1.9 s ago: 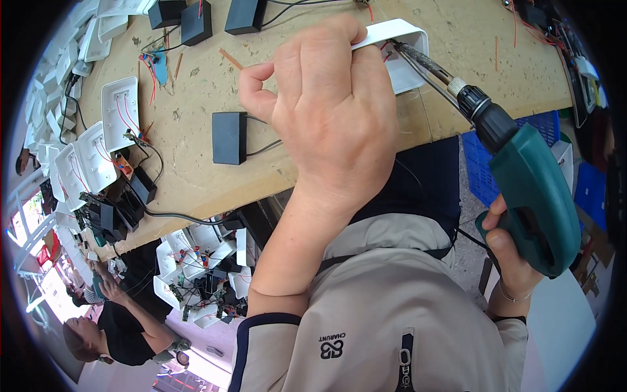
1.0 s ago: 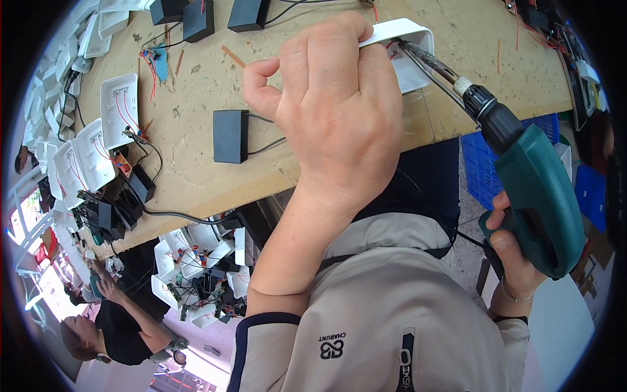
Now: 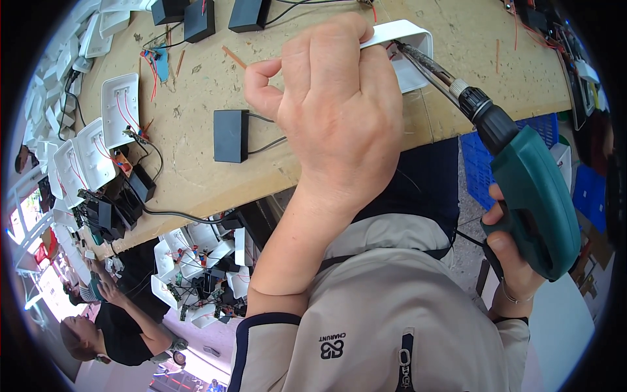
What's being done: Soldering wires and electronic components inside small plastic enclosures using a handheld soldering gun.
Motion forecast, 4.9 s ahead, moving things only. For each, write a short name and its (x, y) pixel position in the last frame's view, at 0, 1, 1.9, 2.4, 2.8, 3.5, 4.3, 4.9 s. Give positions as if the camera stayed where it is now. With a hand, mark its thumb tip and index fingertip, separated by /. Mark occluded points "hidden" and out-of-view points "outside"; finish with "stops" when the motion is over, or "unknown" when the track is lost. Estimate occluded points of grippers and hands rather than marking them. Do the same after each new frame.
green soldering gun: (527, 183) (529, 194) (569, 196) (565, 179) (563, 176) (567, 181) (569, 179) (572, 164)
white plastic enclosure: hidden (397, 55) (178, 49) (60, 160) (60, 160) (60, 160) (60, 160) hidden
black box with wired circuit board: (231, 135) (231, 135) (234, 125) (117, 206) hidden hidden hidden hidden
black box with wired circuit board: (199, 21) (199, 21) (199, 21) (199, 21) (199, 21) (199, 21) (199, 21) (177, 54)
right hand: (490, 239)/(518, 176) (486, 249)/(512, 182) (535, 241)/(557, 185) (538, 223)/(550, 171) (536, 218)/(550, 167) (537, 223)/(553, 167) (539, 223)/(558, 168) (542, 216)/(555, 152)

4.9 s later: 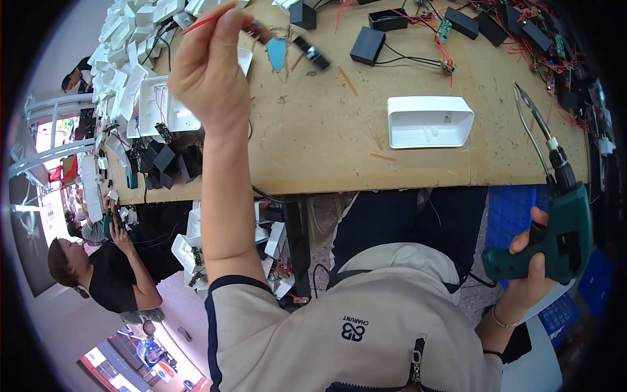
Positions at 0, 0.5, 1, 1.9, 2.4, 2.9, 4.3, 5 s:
green soldering gun: (569, 216) (538, 177) (518, 150) (567, 189) (528, 253) (519, 239) (526, 225) (526, 228)
white plastic enclosure: (429, 122) (429, 122) (429, 122) (429, 122) (440, 119) stops
black box with wired circuit board: (316, 58) (318, 143) (327, 149) (321, 154) stops
left hand: (231, 13)/(232, 5) (417, 173)/(429, 165) (431, 173)/(442, 168) (435, 162)/(439, 147) (435, 135)/(435, 129) (432, 128)/(432, 124) (418, 124)/(426, 103) (420, 124)/(428, 103)
right hand: (539, 252)/(558, 208) (529, 236)/(509, 163) (523, 200)/(484, 147) (544, 235)/(538, 178) (494, 284)/(508, 243) (486, 272)/(500, 233) (492, 258)/(508, 226) (488, 259)/(507, 225)

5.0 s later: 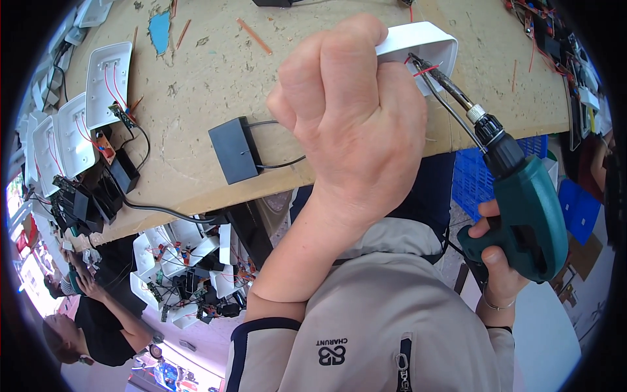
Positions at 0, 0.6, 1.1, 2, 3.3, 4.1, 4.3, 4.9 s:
green soldering gun: (527, 202) (530, 202) (529, 201) (537, 239) (533, 227) (531, 194) stops
right hand: (488, 250)/(499, 193) (491, 253)/(503, 188) (489, 253)/(503, 188) (494, 284)/(508, 218) (498, 272)/(506, 208) (494, 247)/(498, 188) (493, 241)/(496, 186) (488, 245)/(500, 192)

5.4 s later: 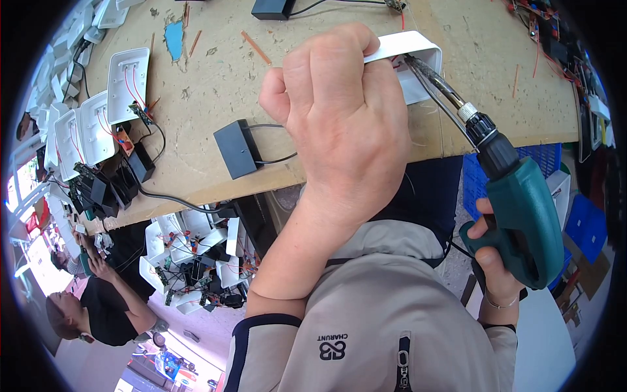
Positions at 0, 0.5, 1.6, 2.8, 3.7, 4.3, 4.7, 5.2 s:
green soldering gun: (523, 205) (524, 204) (550, 229) (557, 200) (562, 209) (564, 220) (566, 215) (556, 137)
white plastic enclosure: (401, 68) hidden (394, 72) (43, 142) (43, 142) hidden hidden hidden
white plastic enclosure: hidden hidden hidden outside (387, 36) (442, 83) stops
black box with wired circuit board: (272, 8) (272, 8) (272, 8) (272, 8) (272, 8) (252, 8) (238, 9) (280, 99)
right hand: (473, 259)/(494, 199) (475, 257)/(499, 189) (509, 272)/(531, 210) (523, 244)/(542, 185) (530, 245)/(549, 191) (532, 255)/(553, 203) (535, 249)/(556, 197) (546, 185)/(533, 117)

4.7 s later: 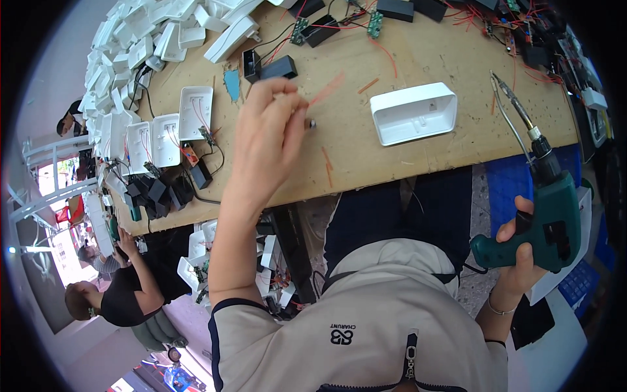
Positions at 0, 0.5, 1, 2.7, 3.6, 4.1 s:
green soldering gun: (555, 206) (524, 135) (513, 114) (516, 229) (517, 219) (515, 212)
white plastic enclosure: (413, 115) (413, 115) (413, 115) (418, 104) (423, 102) (425, 103)
black box with wired circuit board: (278, 69) (308, 134) (298, 130) (316, 139) stops
left hand: (298, 108)/(302, 101) (365, 170)/(369, 162) (368, 168)/(367, 159) (406, 108)/(405, 104) (406, 102)/(407, 97) (407, 104)/(408, 100)
right hand: (524, 241)/(545, 194) (518, 177)/(507, 124) (512, 155)/(495, 105) (483, 263)/(496, 219) (483, 254)/(493, 213) (480, 247)/(493, 207)

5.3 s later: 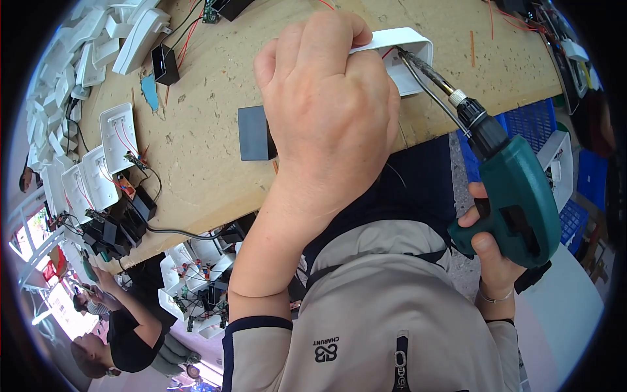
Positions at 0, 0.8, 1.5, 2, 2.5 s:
green soldering gun: (517, 186) (517, 185) (520, 200) (532, 212) (527, 207)
right hand: (477, 236)/(493, 176) (476, 237)/(497, 170) (480, 248)/(498, 183) (492, 258)/(504, 192) (490, 254)/(499, 191)

